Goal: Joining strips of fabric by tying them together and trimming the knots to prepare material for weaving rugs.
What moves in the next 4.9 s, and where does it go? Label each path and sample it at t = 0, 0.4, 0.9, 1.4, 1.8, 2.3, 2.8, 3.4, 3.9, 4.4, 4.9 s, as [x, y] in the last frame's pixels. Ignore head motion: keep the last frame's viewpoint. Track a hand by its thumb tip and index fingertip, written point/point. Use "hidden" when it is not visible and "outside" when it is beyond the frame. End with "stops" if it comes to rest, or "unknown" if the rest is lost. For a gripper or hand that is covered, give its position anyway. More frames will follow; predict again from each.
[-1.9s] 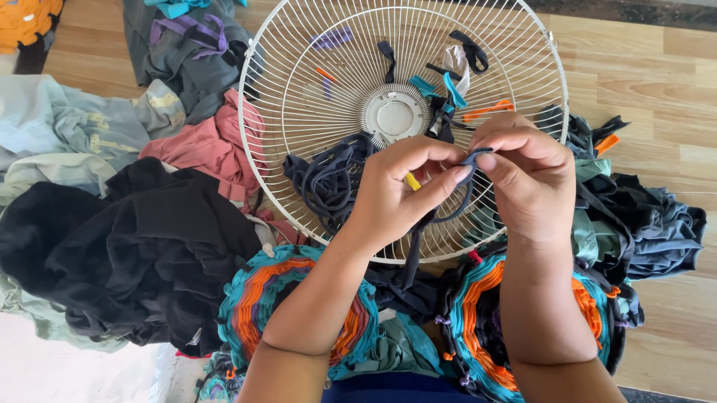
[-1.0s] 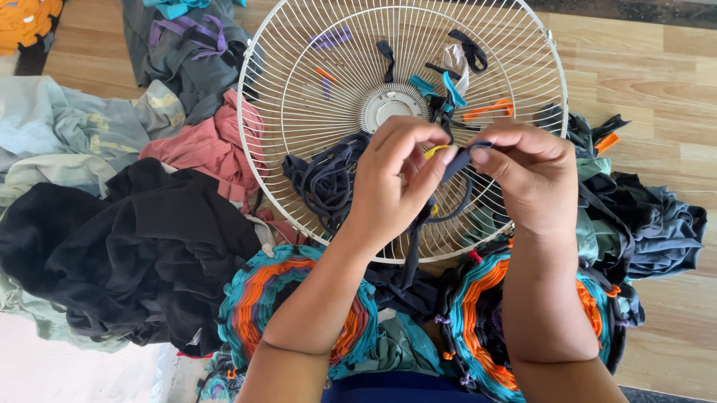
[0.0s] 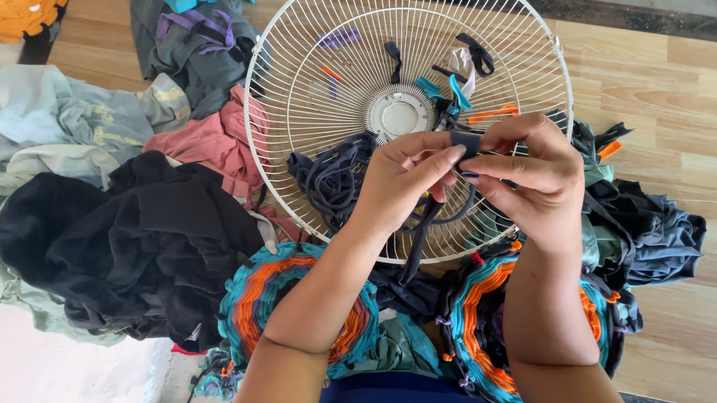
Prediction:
yellow-handled scissors: hidden hidden hidden [429, 167] [436, 183] [466, 130] [432, 138] [430, 145] stops
navy fabric strip: [430, 210] [430, 207] [428, 211] [405, 189] [405, 191] [404, 191] [400, 187] [392, 185] stops
left hand: [454, 153]/[463, 148] [456, 159]/[464, 144] [457, 164]/[464, 146] [405, 130]/[408, 114] [408, 134]/[411, 115] [411, 131]/[413, 114] [402, 118]/[405, 106] [373, 106]/[374, 91] [385, 111]/[383, 95] stops
right hand: [471, 180]/[472, 162] [475, 172]/[482, 159] [480, 162]/[487, 150] [443, 181]/[435, 154] [454, 185]/[447, 169] [466, 134]/[473, 108] [436, 164]/[440, 120] [429, 190]/[432, 132] [420, 184]/[431, 132] [417, 183]/[432, 134] [419, 182]/[433, 140]

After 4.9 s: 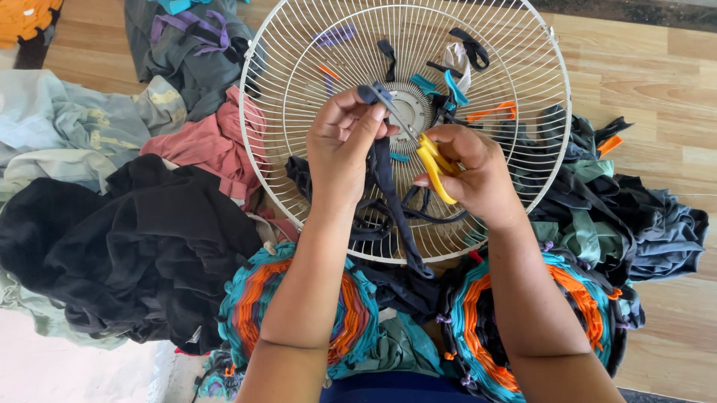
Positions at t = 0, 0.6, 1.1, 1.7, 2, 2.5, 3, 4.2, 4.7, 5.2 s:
yellow-handled scissors: [423, 146] [426, 150] [459, 137] [472, 161] [486, 183] [461, 184] stops
navy fabric strip: [388, 185] [388, 185] [383, 191] [391, 220] [402, 231] [419, 230] [436, 175] [378, 114] [399, 134] [509, 147]
left hand: [380, 111]/[377, 98] [383, 115]/[380, 101] [384, 120]/[377, 98] [421, 154]/[421, 141] [445, 158]/[448, 135] [465, 173]/[468, 128] [446, 157]/[447, 112] [255, 93]/[262, 89] [370, 139]/[378, 116] [392, 180]/[404, 173]
right hand: [415, 181]/[427, 138] [419, 180]/[431, 142] [460, 166]/[474, 115] [477, 173]/[476, 153] [485, 177]/[466, 169] [468, 187]/[457, 168] [462, 178]/[466, 159] outside [455, 175]/[448, 163] [698, 100]/[672, 94]

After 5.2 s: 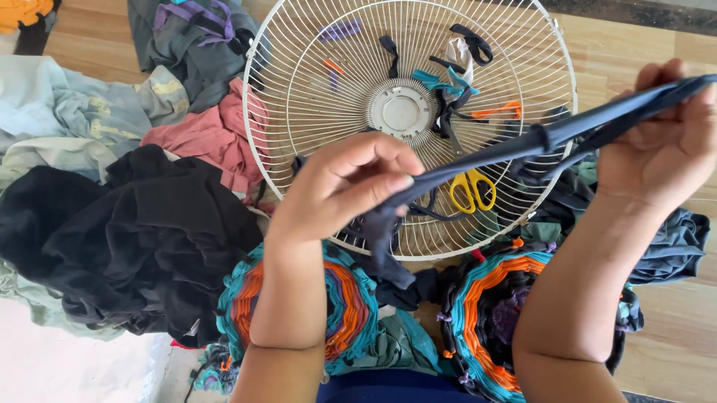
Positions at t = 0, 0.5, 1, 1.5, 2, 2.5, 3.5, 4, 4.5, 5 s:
navy fabric strip: [515, 147] [458, 199] [507, 201] [419, 275] [447, 230] [446, 216] [434, 253] [363, 228] [381, 225] [401, 196]
tangled bundle of navy fabric yarn: [353, 229] [353, 229] [353, 229] [353, 229] [353, 229] [353, 229] [353, 229] [369, 191] [379, 195] [426, 195]
left hand: [399, 177]/[411, 170] [464, 148]/[459, 126] [449, 221]/[474, 197] [389, 302]/[438, 250] [478, 214]/[461, 173] [460, 176]/[462, 166] [434, 231]/[441, 230] [338, 186]/[330, 173] [365, 181]/[362, 170] [405, 176]/[388, 163]
right hand: [706, 103]/[679, 97] [468, 183]/[461, 175] [618, 144]/[595, 145] [500, 254]/[487, 260] [468, 202]/[457, 192] [486, 174]/[489, 158] [439, 176]/[430, 157] [421, 211]/[418, 202] [429, 192]/[420, 167] [409, 206]/[399, 186]

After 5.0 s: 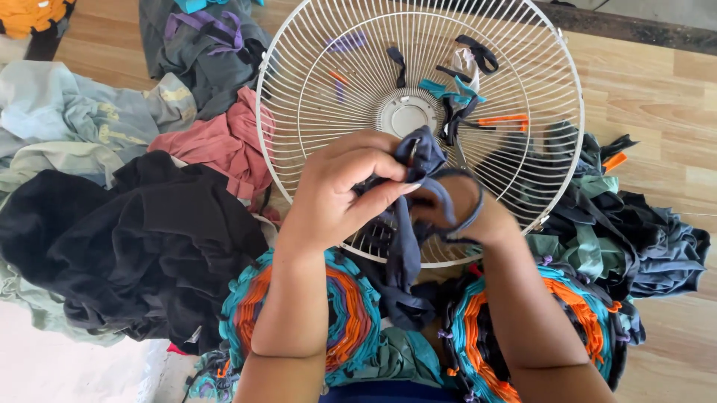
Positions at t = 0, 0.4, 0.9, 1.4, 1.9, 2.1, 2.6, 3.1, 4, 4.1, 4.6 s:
navy fabric strip: [406, 207] [428, 192] [343, 193] [349, 198] [461, 177] [396, 129] [333, 152] [393, 180] [395, 238] [395, 239] [393, 243]
tangled bundle of navy fabric yarn: [431, 207] [503, 158] [387, 194] [393, 192] [363, 182] [375, 192] [371, 185] [382, 191] [338, 170] stops
left hand: [411, 188]/[395, 175] [391, 173]/[373, 160] [330, 169]/[311, 158] [351, 161]/[336, 150] [444, 186]/[433, 177] [336, 130]/[326, 126] [286, 113]/[278, 114] [381, 163]/[375, 158] [448, 176]/[463, 164] [457, 183]/[462, 172] [458, 185]/[466, 165]
right hand: [412, 217]/[403, 196] [569, 121]/[578, 114] [427, 189]/[414, 152] [477, 155]/[475, 139] [510, 185]/[508, 151] [568, 170]/[570, 143] [575, 193]/[558, 185] [458, 181]/[446, 173] [461, 183]/[479, 150] [472, 171]/[486, 151] [471, 183]/[477, 149]

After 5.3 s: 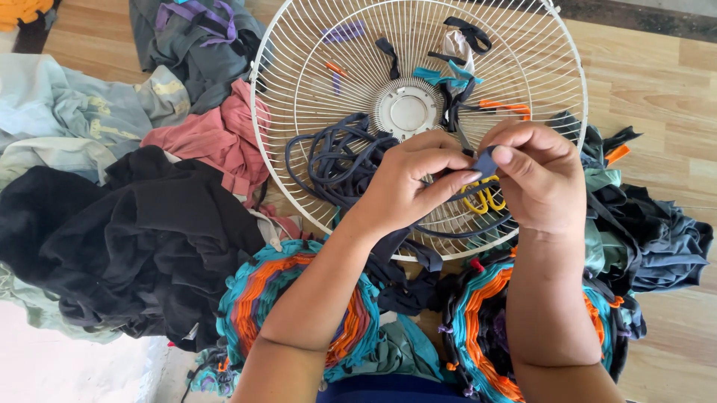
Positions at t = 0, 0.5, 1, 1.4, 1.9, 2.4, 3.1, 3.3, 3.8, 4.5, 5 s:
left hand: [471, 180]/[471, 167] [465, 165]/[460, 154] [463, 169]/[459, 154] [462, 163]/[461, 151] [462, 164]/[463, 153] [469, 169]/[465, 156] [459, 167]/[456, 156] [457, 170]/[453, 157] [457, 163]/[452, 151] [457, 164]/[449, 155] [457, 160]/[456, 147]
right hand: [498, 156]/[499, 153] [485, 161]/[490, 150] [477, 163]/[484, 160] [486, 152]/[484, 155] [472, 164]/[480, 150] [483, 155]/[487, 156] [479, 162]/[484, 151] [480, 164]/[485, 150] [473, 166]/[483, 149] [473, 169]/[479, 163] [476, 163]/[483, 152]

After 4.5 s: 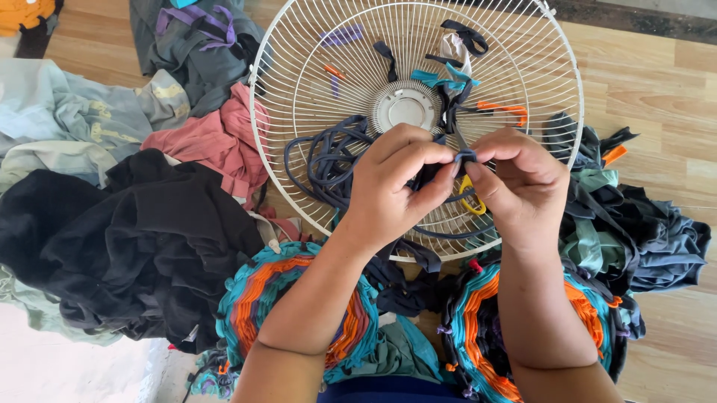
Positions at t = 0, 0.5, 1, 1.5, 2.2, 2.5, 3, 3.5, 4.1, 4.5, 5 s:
yellow-handled scissors: [470, 186] [470, 186] [470, 186] [470, 186] [470, 186] [475, 178] [466, 161] [458, 142] [451, 123] [438, 146] [446, 152]
navy fabric strip: [392, 244] [392, 244] [393, 240] [395, 243] [397, 234] [409, 213] [404, 204] [405, 205] [390, 178] [384, 175] [384, 175]
tangled bundle of navy fabric yarn: [332, 162] [334, 162] [334, 162] [337, 162] [337, 164] [334, 162] [327, 163] [328, 163] [318, 167] [389, 194] [389, 194]
left hand: [455, 165]/[448, 156] [455, 162]/[454, 148] [454, 161]/[449, 140] [461, 167]/[462, 148] [457, 165]/[459, 153] [448, 152]/[448, 143] [435, 146]/[434, 134] [433, 144]/[435, 133] [408, 124]/[408, 115] [395, 119]/[396, 114] [396, 117]/[394, 111]
right hand: [472, 170]/[478, 164] [474, 165]/[481, 154] [492, 165]/[474, 149] [471, 165]/[482, 151] [481, 153]/[481, 133] [466, 193]/[485, 171] [469, 172]/[473, 159] [459, 148]/[465, 137] [461, 158]/[457, 115] [427, 185]/[445, 141] [432, 192]/[447, 134]

